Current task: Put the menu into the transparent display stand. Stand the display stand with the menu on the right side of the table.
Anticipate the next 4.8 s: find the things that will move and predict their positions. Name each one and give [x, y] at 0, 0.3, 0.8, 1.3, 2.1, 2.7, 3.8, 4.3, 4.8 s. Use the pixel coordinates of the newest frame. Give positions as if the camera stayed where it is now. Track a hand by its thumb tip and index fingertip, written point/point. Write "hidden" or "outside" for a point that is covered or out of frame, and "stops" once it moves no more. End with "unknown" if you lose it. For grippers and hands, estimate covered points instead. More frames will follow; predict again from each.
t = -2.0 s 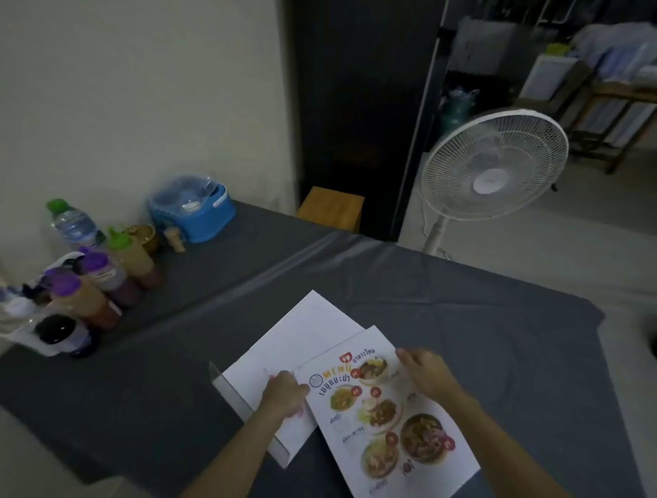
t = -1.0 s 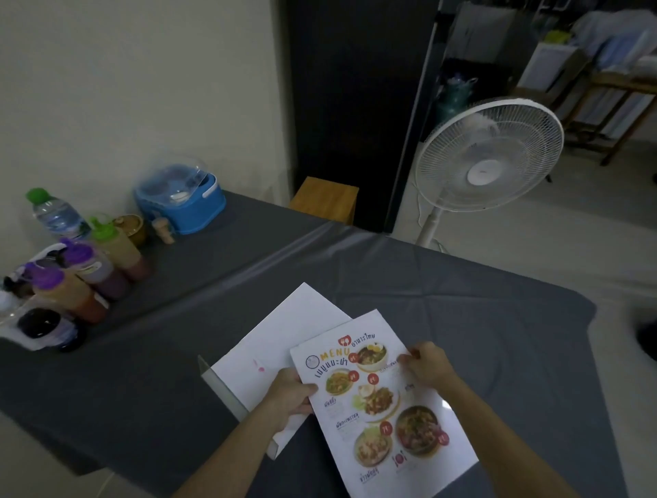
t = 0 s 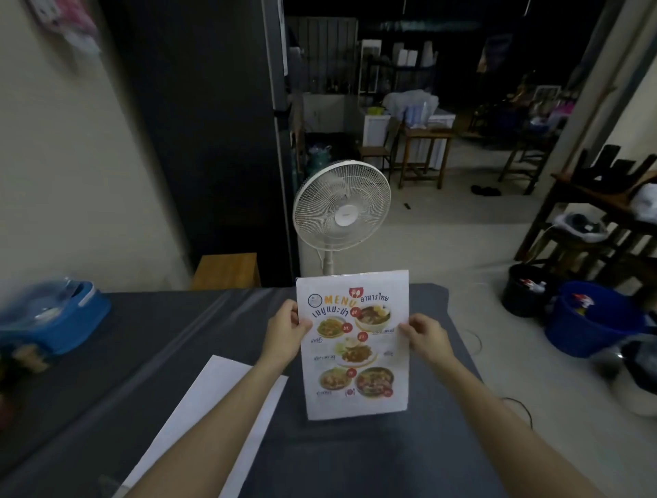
Thai menu in clear display stand: [355, 347] [349, 347] [343, 353] stops
Chinese food menu in clear display stand: [205, 433] [205, 433] [205, 433] [205, 433] [205, 433] [205, 433] [209, 433] [171, 411] [157, 415]
left hand: [307, 321]/[302, 320] [303, 323]/[302, 321] [297, 335]/[298, 333] [296, 337]/[295, 339] [234, 439]/[230, 421] [167, 440]/[164, 422] [179, 424]/[168, 428] [203, 404]/[209, 382] [159, 378]/[167, 381]
right hand: [401, 325]/[404, 332] [400, 328]/[396, 328] [393, 328]/[388, 328] [394, 334]/[390, 333] [283, 436]/[313, 416] [224, 438]/[247, 441] [263, 407]/[256, 417] [223, 374]/[206, 380] [196, 380]/[181, 382]

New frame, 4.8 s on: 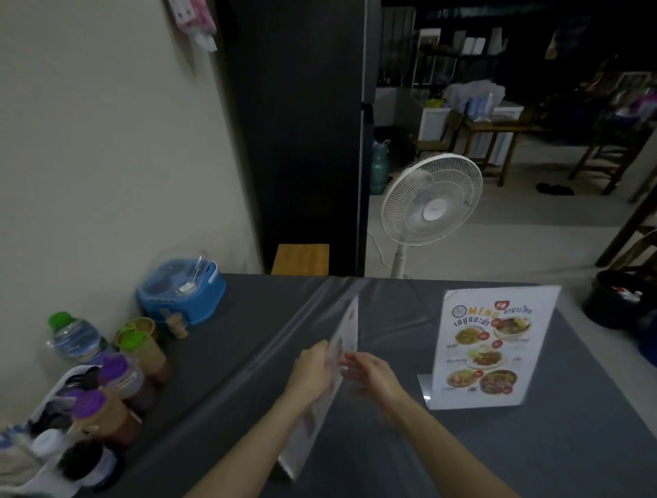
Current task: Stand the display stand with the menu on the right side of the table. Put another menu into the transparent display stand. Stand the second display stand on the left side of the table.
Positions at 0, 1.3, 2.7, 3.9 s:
Chinese food menu in clear display stand: [326, 385] [356, 352] [359, 340] [251, 257]
left hand: [328, 351]/[330, 356] [317, 336]/[321, 329] [312, 317]/[313, 315] [218, 242]/[219, 241]
right hand: [355, 357]/[342, 358] [403, 334]/[404, 332] [407, 314]/[403, 313] [283, 240]/[282, 238]

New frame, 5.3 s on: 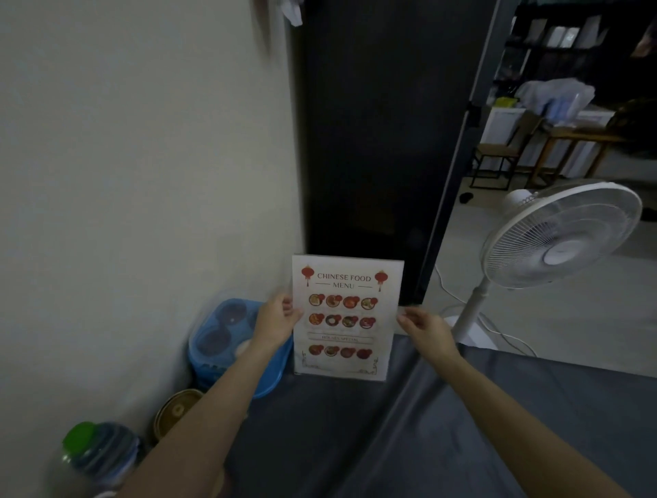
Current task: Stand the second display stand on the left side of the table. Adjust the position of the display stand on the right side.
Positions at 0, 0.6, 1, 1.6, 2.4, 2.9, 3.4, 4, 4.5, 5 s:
left hand: [301, 310]/[293, 302] [396, 444]/[384, 409] outside outside outside outside outside outside outside outside
right hand: [400, 317]/[403, 309] [445, 461]/[443, 425] outside outside outside outside outside outside outside outside

